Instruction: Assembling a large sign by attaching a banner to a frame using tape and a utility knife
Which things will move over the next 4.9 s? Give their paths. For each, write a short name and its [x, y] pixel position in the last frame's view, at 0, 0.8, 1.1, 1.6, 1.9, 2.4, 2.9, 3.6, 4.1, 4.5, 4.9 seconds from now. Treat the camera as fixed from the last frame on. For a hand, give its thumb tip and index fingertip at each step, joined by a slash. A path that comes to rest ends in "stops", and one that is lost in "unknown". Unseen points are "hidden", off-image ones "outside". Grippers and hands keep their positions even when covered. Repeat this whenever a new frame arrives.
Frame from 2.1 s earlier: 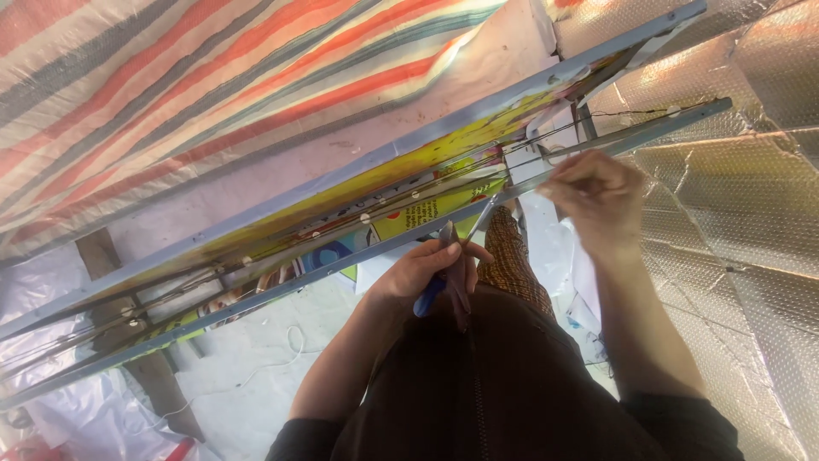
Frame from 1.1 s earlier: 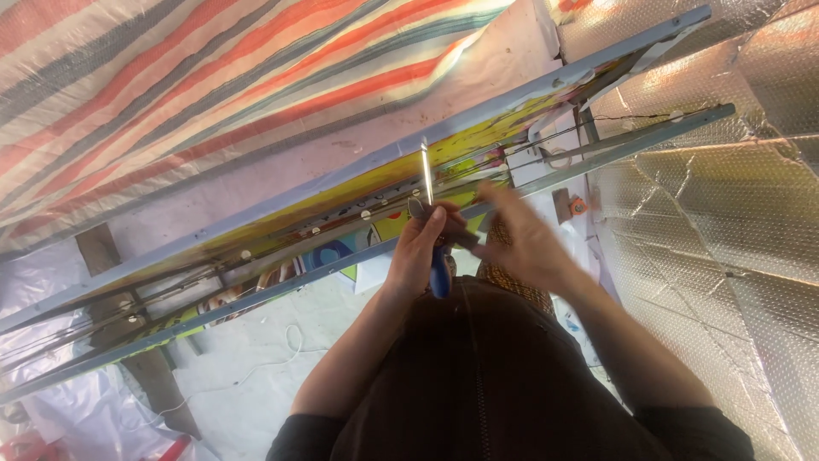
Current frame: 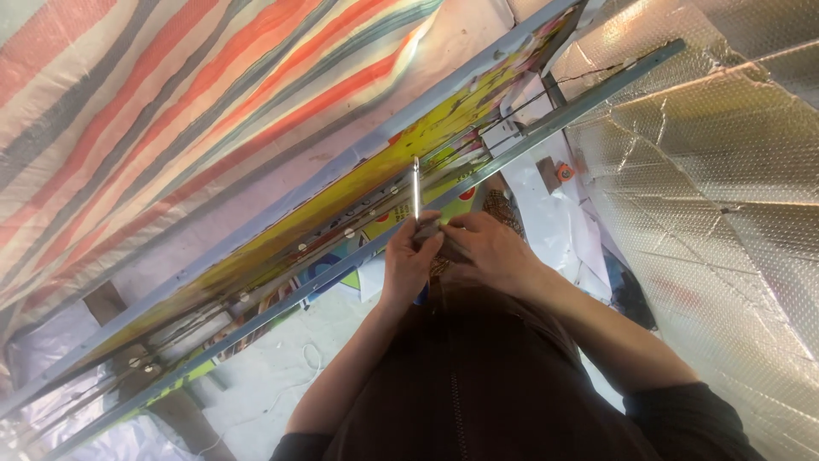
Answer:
blue-handled screwdriver: [417, 223] [514, 145] [508, 171] [509, 169] [521, 163] [532, 174] [503, 154] [539, 181] [532, 170] [520, 180] [525, 180]
folded piece of sandpaper: [443, 243] [595, 125] [595, 129] [595, 131] [594, 132] [592, 132] [588, 132] [591, 129] [588, 130] stops
left hand: [436, 236]/[436, 216] [524, 172]/[525, 162] [527, 169]/[521, 165] [524, 179]/[517, 174] [531, 159]/[532, 156] [532, 175]/[532, 172] [513, 162]/[508, 164] [543, 159]/[539, 166] [533, 169]/[532, 169] [522, 171]/[522, 170] [525, 173]/[531, 169]
right hand: [446, 272]/[444, 229] [596, 125]/[595, 107] [592, 138]/[598, 112] [592, 140]/[599, 113] [592, 144]/[598, 115] [592, 143]/[596, 117] [588, 143]/[596, 113] [593, 139]/[595, 111] [585, 143]/[592, 113] [586, 144]/[593, 113] [585, 153]/[593, 114]

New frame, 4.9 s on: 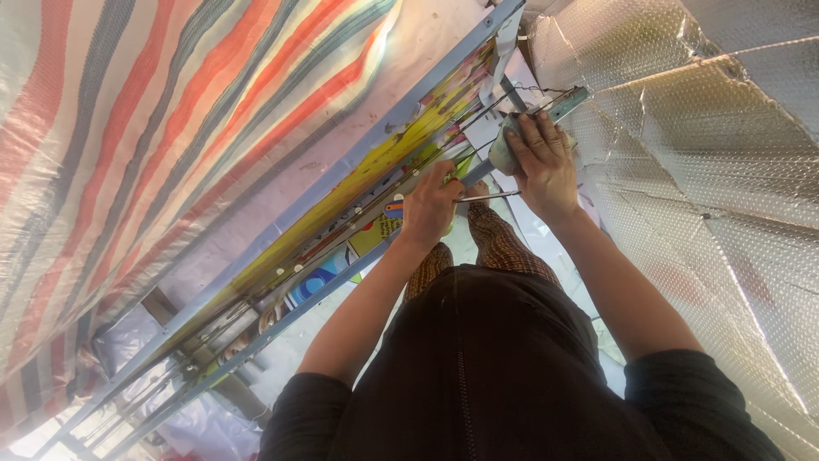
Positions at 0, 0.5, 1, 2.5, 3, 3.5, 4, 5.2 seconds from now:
blue-handled screwdriver: [454, 201] [453, 207] [446, 212] [311, 234] [253, 265] [242, 300] [262, 309] [367, 259]
folded piece of sandpaper: [507, 149] [504, 147] [503, 148] [477, 163] [486, 162] [445, 181] [454, 168] [465, 173]
left hand: [455, 193]/[457, 190] [455, 193]/[452, 194] [441, 193]/[442, 199] [333, 219]/[328, 222] [272, 257]/[270, 267] [259, 311]/[249, 302] [284, 322]/[290, 299] [368, 278]/[371, 252]
right hand: [515, 165]/[507, 130] [513, 167]/[504, 131] [510, 165]/[503, 131] [482, 164]/[470, 141] [477, 170]/[472, 141] [443, 188]/[440, 163] [449, 170]/[459, 156] [458, 185]/[461, 151]

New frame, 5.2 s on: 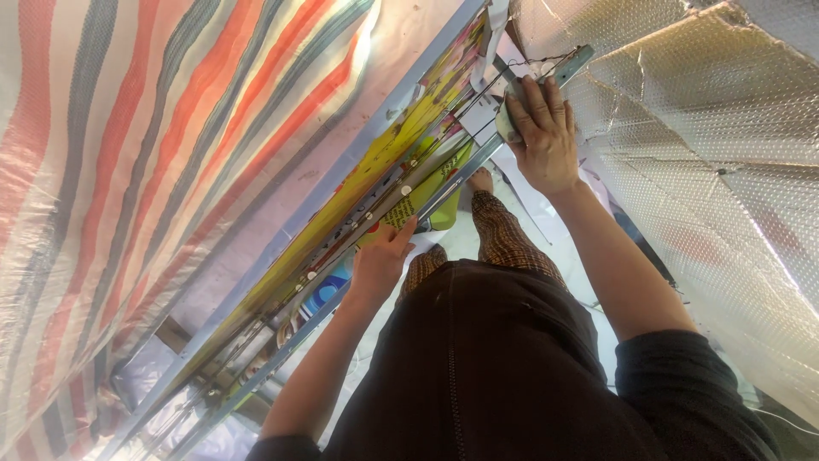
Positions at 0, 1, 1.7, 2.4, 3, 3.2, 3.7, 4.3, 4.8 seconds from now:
blue-handled screwdriver: [409, 225] [413, 221] [413, 225] [366, 261] [338, 275] [331, 278] [324, 287] [289, 305] [327, 324]
folded piece of sandpaper: [512, 118] [511, 113] [511, 114] [462, 202] [532, 117] [438, 212] [486, 140] [410, 209] [440, 164]
left hand: [412, 246]/[413, 217] [408, 238]/[415, 211] [404, 242]/[412, 215] [384, 280]/[364, 253] [352, 298]/[334, 276] [346, 297]/[329, 280] [337, 300]/[325, 284] [310, 316]/[301, 310] [331, 329]/[327, 313]
right hand: [505, 133]/[507, 93] [508, 130]/[509, 93] [509, 132]/[510, 94] [487, 189]/[465, 166] [521, 133]/[513, 102] [447, 209]/[428, 186] [480, 157]/[470, 119] [425, 211]/[405, 186] [441, 173]/[435, 145]

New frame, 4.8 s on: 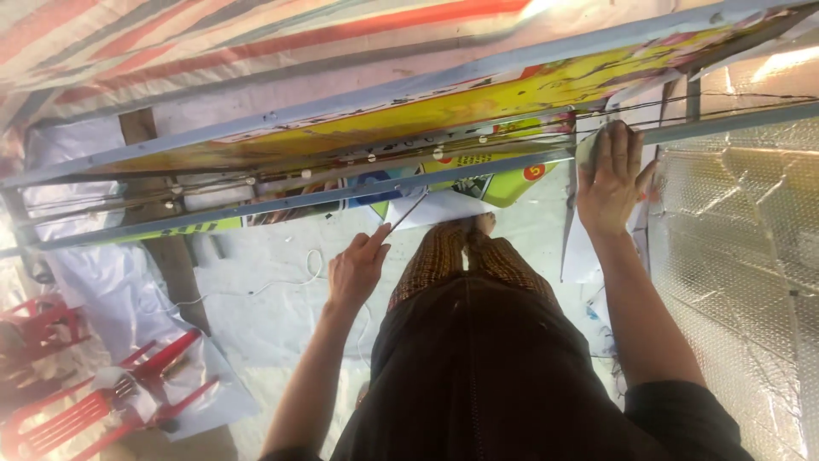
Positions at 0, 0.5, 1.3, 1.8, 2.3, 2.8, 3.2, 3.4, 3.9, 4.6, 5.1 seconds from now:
blue-handled screwdriver: [384, 236] [387, 211] [403, 211] [280, 217] [285, 236] [257, 210] [291, 223] [348, 194] [386, 193] stops
folded piece of sandpaper: [591, 151] [593, 149] [592, 153] [569, 158] [393, 197] [271, 205] [281, 194] [244, 200] [285, 187] stops
left hand: [386, 242]/[388, 225] [380, 222]/[391, 206] [396, 216]/[401, 205] [301, 239]/[293, 228] [302, 244]/[296, 226] [278, 228]/[277, 219] [312, 233]/[303, 201] [271, 207]/[268, 199] [315, 196]/[316, 188] [331, 199]/[322, 187] [338, 204]/[326, 191]
right hand: [583, 161]/[603, 130] [574, 168]/[605, 134] [566, 171]/[606, 139] [569, 183]/[575, 144] [398, 203]/[396, 180] [257, 224]/[258, 187] [293, 199]/[290, 205] [350, 193]/[333, 177] [391, 202]/[360, 189] [388, 187]/[362, 184] [396, 192]/[361, 186]

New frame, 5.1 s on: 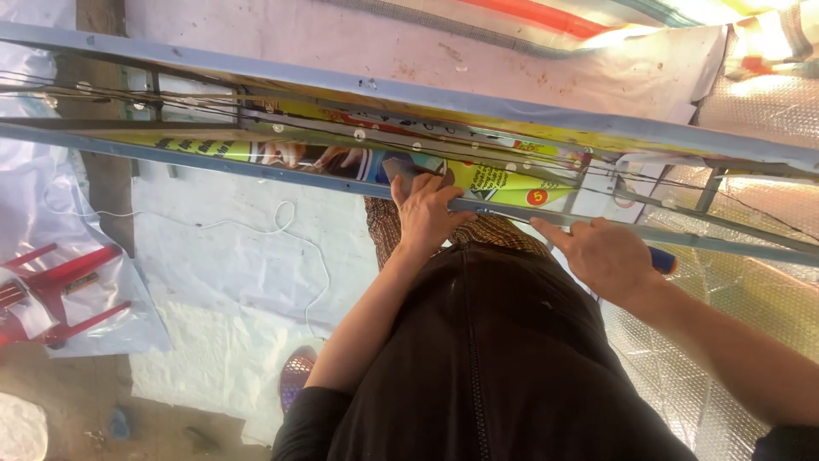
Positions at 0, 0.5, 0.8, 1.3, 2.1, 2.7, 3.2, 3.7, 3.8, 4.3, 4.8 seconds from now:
blue-handled screwdriver: [569, 234] [563, 242] [566, 242] [553, 249] [548, 248] [554, 240] [561, 201] [582, 232] [582, 235] [563, 243] [557, 235]
folded piece of sandpaper: [412, 175] [408, 173] [409, 174] [402, 174] [403, 178] [418, 173] [433, 174] [466, 184] [467, 186] [365, 153] [368, 244]
left hand: [472, 219]/[460, 197] [470, 217]/[456, 194] [467, 220]/[456, 198] [463, 216]/[452, 196] [459, 224]/[455, 192] [473, 215]/[468, 191] [472, 207]/[483, 201] [469, 197]/[473, 202] [468, 195]/[472, 200] [400, 171]/[393, 176] [373, 259]/[376, 258]
right hand: [581, 244]/[535, 221] [570, 247]/[531, 223] [568, 246]/[528, 223] [551, 248]/[519, 230] [549, 250]/[519, 228] [551, 241]/[517, 220] [560, 213]/[552, 185] [578, 238]/[571, 212] [580, 241]/[573, 216] [564, 248]/[549, 227] [557, 243]/[523, 222]

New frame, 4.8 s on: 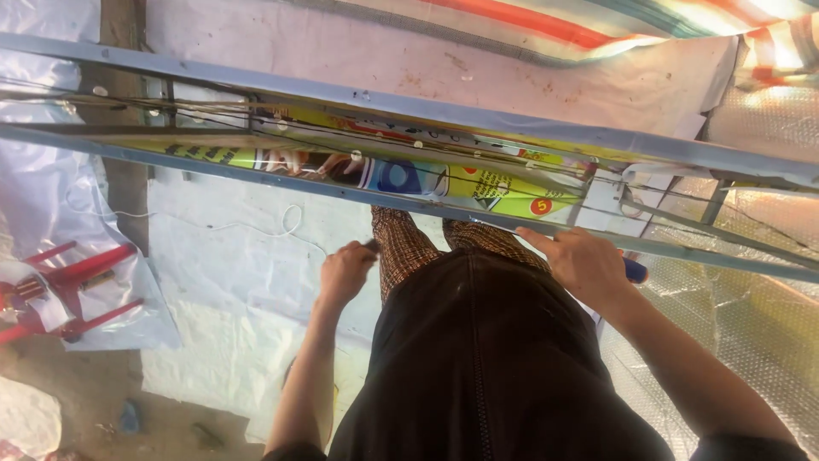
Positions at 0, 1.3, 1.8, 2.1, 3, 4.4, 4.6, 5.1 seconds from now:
blue-handled screwdriver: [557, 243] [554, 250] [557, 247] [522, 247] [562, 249] [611, 251] [616, 256] [593, 249]
folded piece of sandpaper: [370, 247] [376, 207] [428, 192] [432, 191] [435, 180] [505, 206] [505, 207] [297, 234]
left hand: [374, 262]/[377, 261] [389, 215]/[387, 224] [436, 224]/[435, 200] [433, 217]/[438, 200] [446, 219]/[447, 187] [489, 212]/[494, 217] [485, 212]/[491, 213] [295, 245]/[291, 250]
right hand: [557, 251]/[524, 230] [552, 250]/[521, 232] [554, 250]/[518, 229] [527, 254]/[510, 235] [560, 253]/[524, 229] [614, 260]/[605, 235] [617, 261]/[606, 236] [585, 248]/[568, 231]

